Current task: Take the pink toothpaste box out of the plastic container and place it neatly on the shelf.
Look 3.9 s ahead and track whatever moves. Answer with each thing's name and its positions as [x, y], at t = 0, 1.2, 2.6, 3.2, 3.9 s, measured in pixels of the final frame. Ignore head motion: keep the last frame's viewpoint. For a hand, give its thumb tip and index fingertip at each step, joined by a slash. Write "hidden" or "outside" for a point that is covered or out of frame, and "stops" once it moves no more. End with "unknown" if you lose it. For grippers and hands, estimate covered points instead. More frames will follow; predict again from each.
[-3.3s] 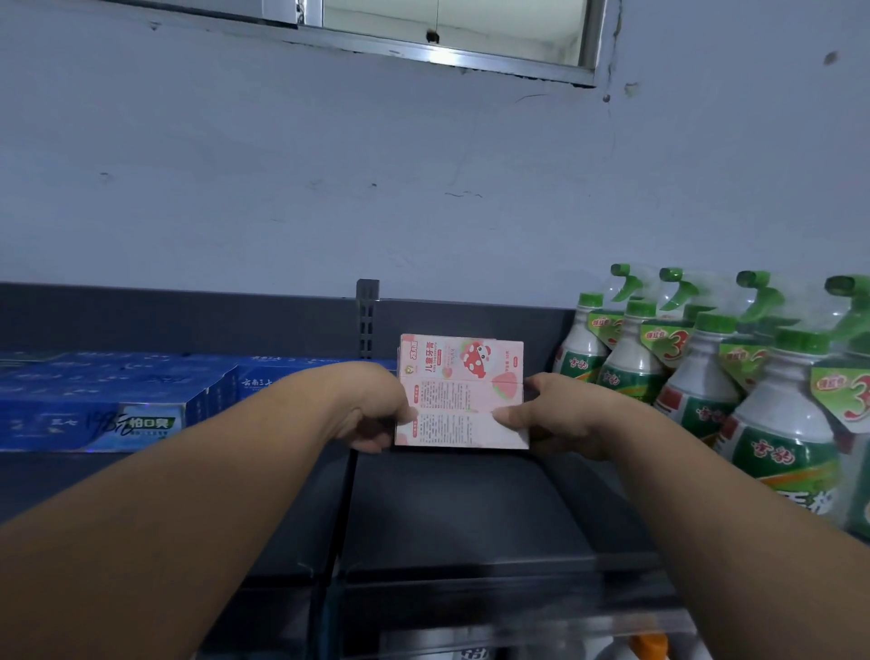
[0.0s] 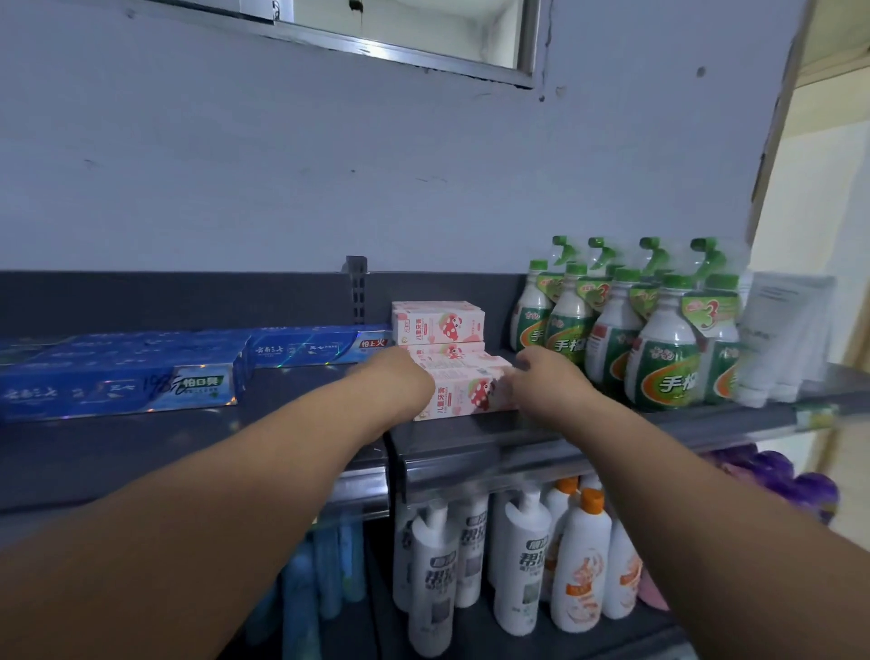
left hand: [412, 384]/[419, 379] [785, 586]/[769, 544] outside outside outside
right hand: [514, 372]/[515, 360] [822, 571]/[788, 537] outside outside outside

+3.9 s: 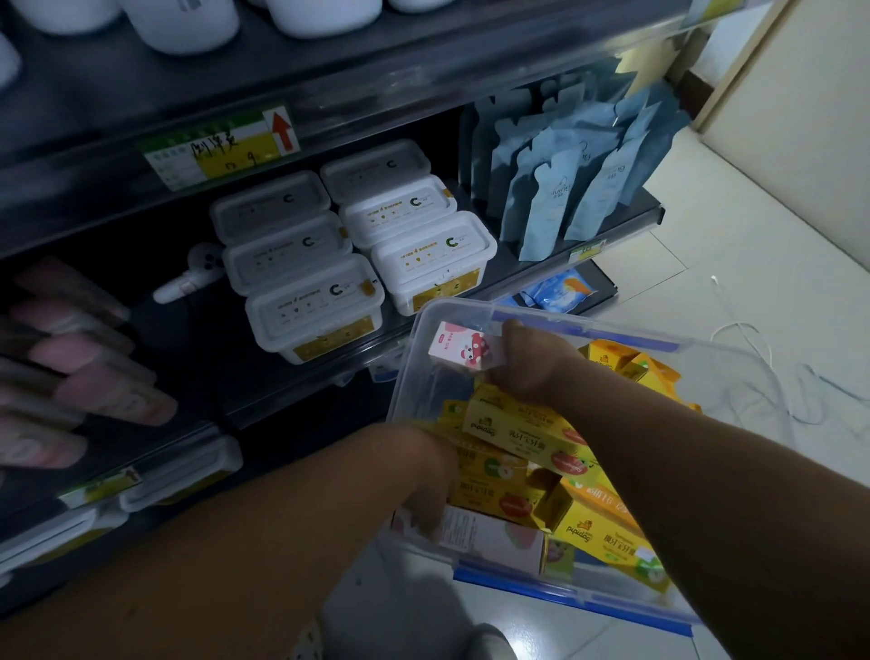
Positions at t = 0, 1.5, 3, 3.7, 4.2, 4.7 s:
pink toothpaste box: [468, 348] [480, 314] hidden hidden hidden hidden
pink toothpaste box: [473, 536] [494, 478] hidden hidden hidden hidden
left hand: [437, 530]/[438, 509] [466, 496]/[453, 460] unknown
right hand: [487, 360]/[497, 333] [498, 344]/[522, 303] unknown

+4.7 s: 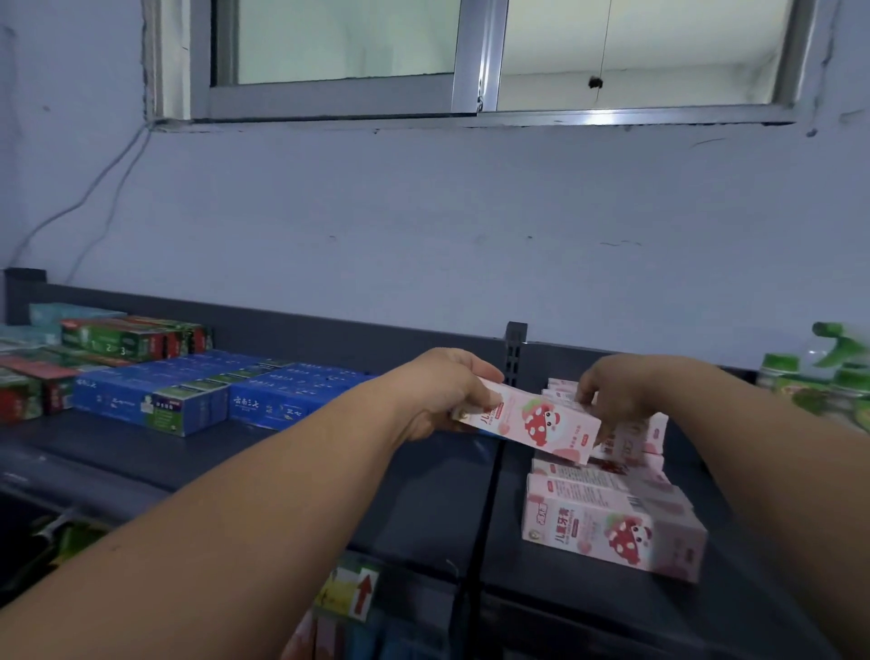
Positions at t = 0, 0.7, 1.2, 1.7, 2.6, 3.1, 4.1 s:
pink toothpaste box: [587, 406] [604, 411] [566, 396] [563, 387] [569, 402] [589, 407] [599, 411]
pink toothpaste box: [530, 420] [529, 410] [515, 414] [527, 414] [535, 424] [552, 431] [585, 444]
left hand: [493, 405]/[500, 386] [494, 377]/[503, 376] [482, 382]/[491, 378] [495, 378]/[504, 374] [505, 389]/[511, 387] [521, 422]/[518, 396] [530, 440]/[536, 436]
right hand: [585, 434]/[577, 415] [611, 429]/[602, 409] [614, 442]/[592, 422] [602, 430]/[592, 417] [609, 432]/[609, 422] [628, 432]/[617, 411] [651, 412]/[639, 415]

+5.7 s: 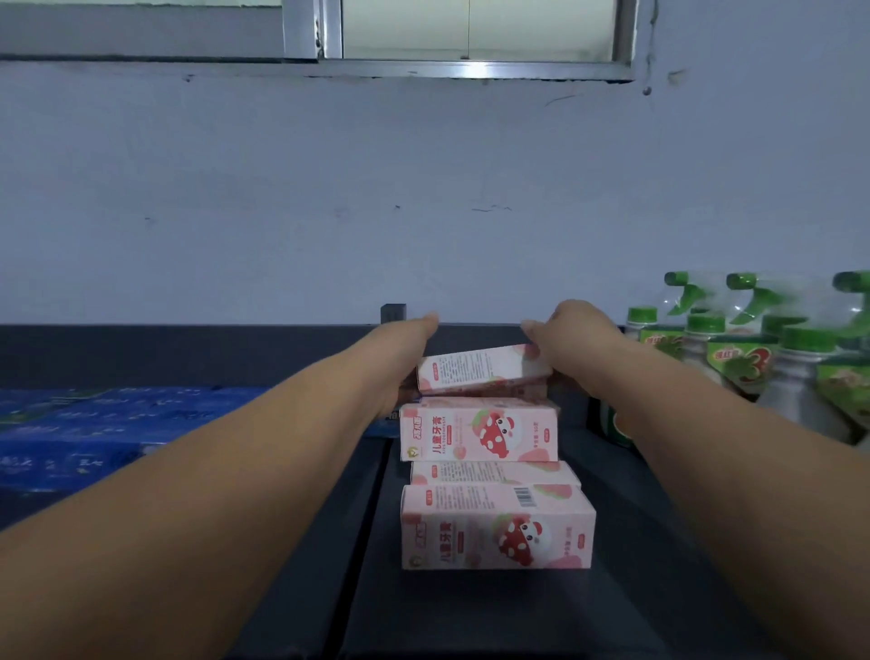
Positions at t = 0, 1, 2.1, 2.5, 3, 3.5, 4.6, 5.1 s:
pink toothpaste box: [483, 369] [483, 375] [488, 403] [481, 379] [480, 396] stops
left hand: [439, 312]/[435, 347] [435, 366]/[436, 366] [434, 406]/[431, 421] [431, 344]/[432, 374] [424, 377]/[432, 401] [428, 458]/[403, 457] [391, 351]/[434, 424] [608, 575]/[558, 479]
right hand: [525, 327]/[541, 325] [531, 382]/[531, 356] [545, 401]/[550, 410] [525, 348]/[534, 366] [535, 397]/[539, 402] [546, 482]/[547, 453] [531, 434]/[537, 468] outside/[722, 510]

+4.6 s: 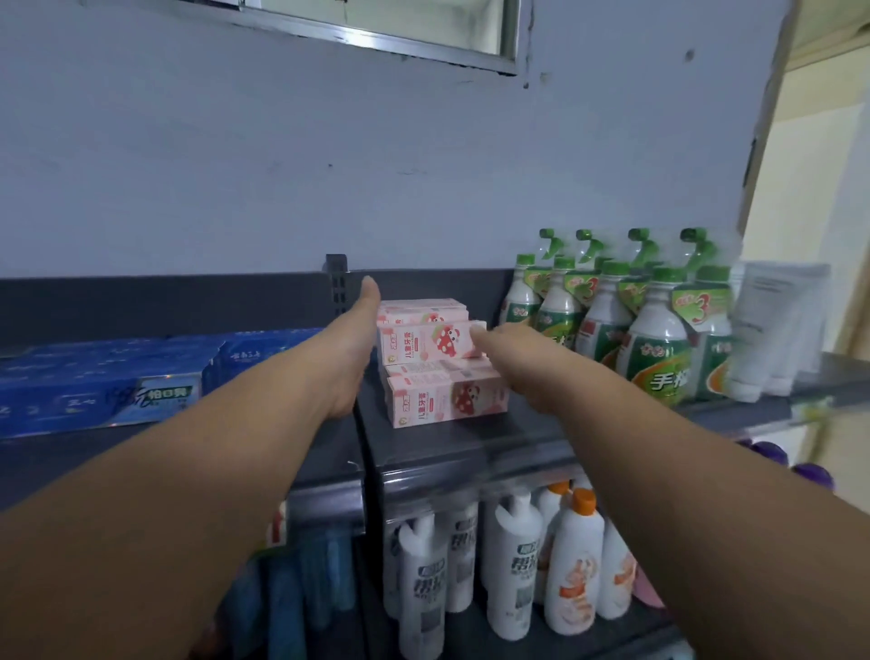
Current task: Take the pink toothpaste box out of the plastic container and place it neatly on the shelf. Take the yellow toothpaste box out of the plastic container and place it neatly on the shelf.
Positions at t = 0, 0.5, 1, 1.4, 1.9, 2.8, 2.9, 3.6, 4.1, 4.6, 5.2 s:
left hand: [382, 280]/[408, 331] [529, 374]/[496, 346] [789, 517]/[737, 454] outside outside outside outside outside outside outside outside
right hand: [473, 330]/[474, 355] [577, 416]/[574, 352] outside/[832, 464] outside outside outside outside outside outside outside outside

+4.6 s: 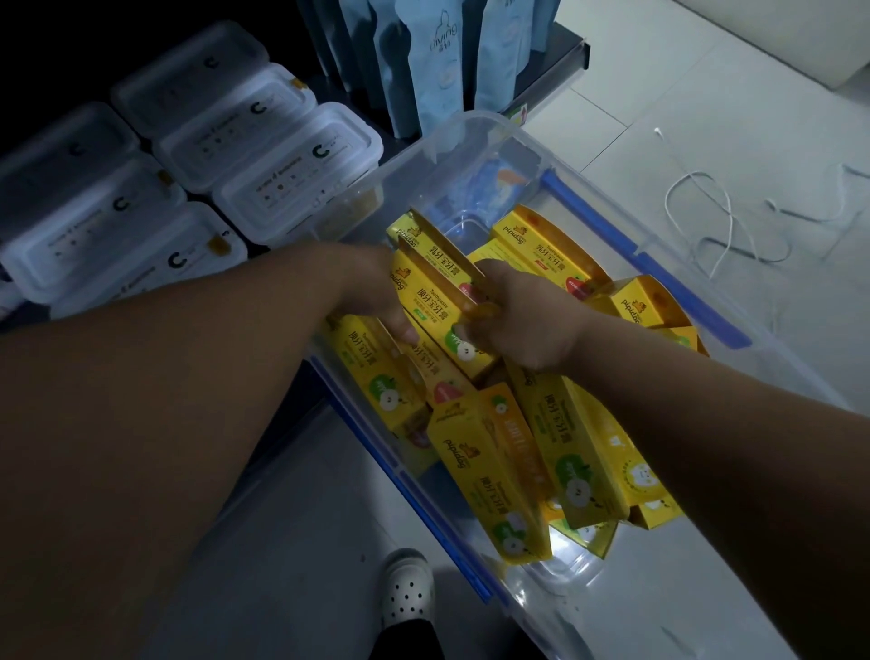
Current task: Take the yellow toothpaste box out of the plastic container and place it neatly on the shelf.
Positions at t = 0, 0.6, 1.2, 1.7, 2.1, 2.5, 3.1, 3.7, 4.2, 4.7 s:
pair of yellow toothpaste boxes: [442, 293] [473, 271] [489, 279] [497, 295] [496, 302] [498, 306] [476, 305] [451, 295] hidden hidden
pair of yellow toothpaste boxes: [394, 367] [400, 368] [427, 393] [429, 405] [429, 427] [420, 444] [341, 497] [194, 577] hidden hidden
left hand: [422, 345]/[407, 294] [423, 338]/[400, 299] [451, 306]/[404, 295] [430, 339]/[400, 300] [445, 337]/[408, 304] [450, 336]/[415, 317] [382, 293]/[361, 261] [289, 263]/[254, 226] unknown
right hand: [456, 324]/[461, 278] [499, 299]/[502, 247] [506, 304]/[523, 252] [523, 313]/[546, 259] [526, 302]/[546, 247] [546, 297]/[555, 240] [519, 288]/[531, 219] [505, 269]/[521, 199] unknown

